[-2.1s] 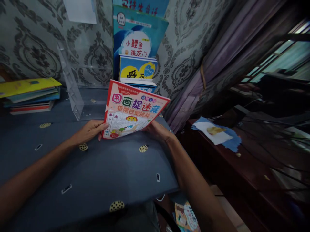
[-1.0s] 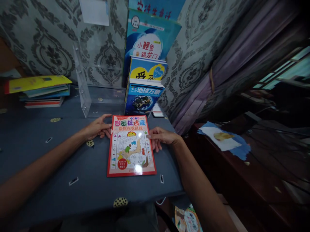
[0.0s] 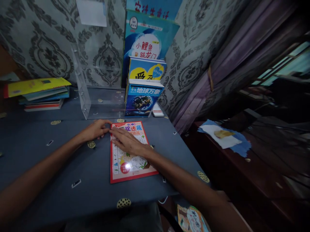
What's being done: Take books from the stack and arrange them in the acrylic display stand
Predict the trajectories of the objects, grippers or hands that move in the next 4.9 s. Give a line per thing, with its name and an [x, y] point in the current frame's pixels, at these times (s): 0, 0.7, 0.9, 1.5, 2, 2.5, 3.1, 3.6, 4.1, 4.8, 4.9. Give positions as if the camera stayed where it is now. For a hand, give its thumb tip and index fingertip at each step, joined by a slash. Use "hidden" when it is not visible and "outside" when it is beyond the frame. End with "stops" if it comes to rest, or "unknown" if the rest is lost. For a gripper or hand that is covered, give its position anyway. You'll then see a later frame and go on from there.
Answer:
left hand: [110, 130]/[114, 125] [114, 128]/[112, 128] [120, 132]/[119, 130] [144, 143]/[149, 141] [149, 177]/[160, 174] [135, 151]/[142, 147] [132, 148]/[139, 144] [132, 148]/[139, 144] [118, 136]/[120, 128] [114, 130]/[112, 124] [118, 133]/[118, 127]
right hand: [111, 141]/[105, 132] [139, 127]/[135, 125] [141, 124]/[137, 123] [141, 124]/[137, 122] [140, 125]/[137, 123] [139, 127]/[135, 124] [111, 214]/[108, 189] [154, 192]/[147, 172] [143, 160]/[139, 151] [136, 133]/[133, 127] [138, 133]/[135, 125]

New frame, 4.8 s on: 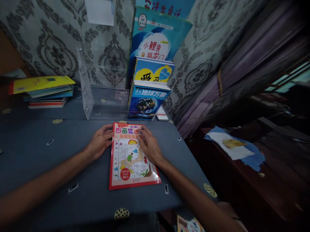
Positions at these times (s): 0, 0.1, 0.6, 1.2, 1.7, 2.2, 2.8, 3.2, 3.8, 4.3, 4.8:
red-bordered picture puzzle book: [132, 153] [133, 154] [133, 149] [134, 146] [134, 147] [124, 127] [125, 126] [125, 126] [125, 127] [123, 129] [124, 129]
left hand: [115, 133]/[113, 126] [120, 136]/[119, 130] [119, 132]/[124, 126] [121, 145]/[128, 138] [122, 150]/[131, 141] [112, 133]/[120, 120] [115, 144]/[125, 132] [115, 144]/[126, 129] [114, 145]/[125, 133] stops
right hand: [138, 137]/[136, 130] [140, 137]/[138, 129] [145, 130]/[141, 130] [149, 127]/[143, 126] [151, 126]/[142, 126] [145, 133]/[143, 132] [144, 135]/[140, 135] [143, 135]/[140, 134] [142, 136]/[140, 135] stops

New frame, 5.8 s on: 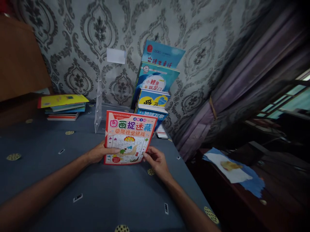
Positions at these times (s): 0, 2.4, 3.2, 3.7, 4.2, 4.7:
red-bordered picture puzzle book: [128, 140] [121, 50] [119, 52] [121, 65] stops
left hand: [120, 151]/[126, 140] [102, 57]/[105, 45] [101, 60]/[104, 47] [110, 68]/[114, 57] stops

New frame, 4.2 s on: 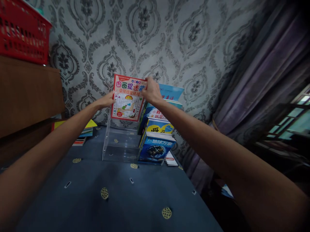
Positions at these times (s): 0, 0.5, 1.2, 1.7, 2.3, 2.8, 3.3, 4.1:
yellow math workbook: [77, 125] [77, 125] [77, 125] [77, 125] [77, 125] [74, 126] [75, 126] [72, 130]
left hand: [121, 104]/[126, 94] [122, 102]/[125, 94] [118, 104]/[120, 98] [118, 102]/[119, 99] [95, 111]/[95, 109] [81, 132]/[77, 131] [77, 130]/[74, 130] [72, 135]/[72, 134]
right hand: [142, 88]/[142, 81] [140, 89]/[140, 82] [145, 102]/[140, 98] [136, 138]/[128, 137] [125, 187]/[117, 185] [125, 188]/[119, 187] [125, 190]/[118, 189] [124, 190]/[118, 190]

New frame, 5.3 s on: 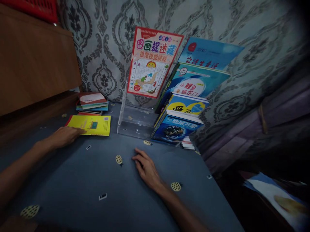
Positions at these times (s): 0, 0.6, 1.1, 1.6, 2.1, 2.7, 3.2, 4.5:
yellow math workbook: [89, 125] [100, 142] [114, 163] [138, 171] [138, 172] [140, 171] stops
right hand: [136, 162]/[130, 160] [137, 161]/[130, 159] [141, 158]/[133, 156] [136, 171]/[127, 166] [135, 164]/[131, 156] [144, 168]/[146, 154] [149, 165]/[150, 155] [157, 160]/[155, 158]

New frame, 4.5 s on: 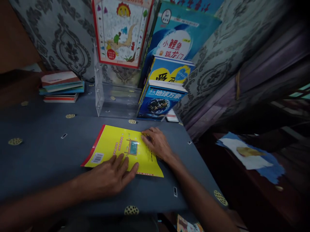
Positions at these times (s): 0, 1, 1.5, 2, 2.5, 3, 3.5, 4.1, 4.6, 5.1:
yellow math workbook: [125, 150] [137, 178] [128, 120] [127, 155] [131, 158] stops
left hand: [123, 175]/[138, 167] [120, 179]/[137, 188] [101, 125]/[108, 119] [118, 138]/[118, 130] [113, 139]/[112, 127] [112, 140]/[114, 132] [110, 141]/[115, 134] [113, 140]/[116, 133] [120, 141]/[122, 136] [143, 154]/[151, 151]
right hand: [143, 136]/[141, 134] [139, 144]/[131, 145] [150, 134]/[135, 133] [146, 139]/[141, 135] [143, 140]/[143, 131] [146, 135]/[147, 127] [104, 143]/[106, 126] [130, 138]/[130, 125] [150, 127]/[144, 122] [145, 134]/[142, 124]

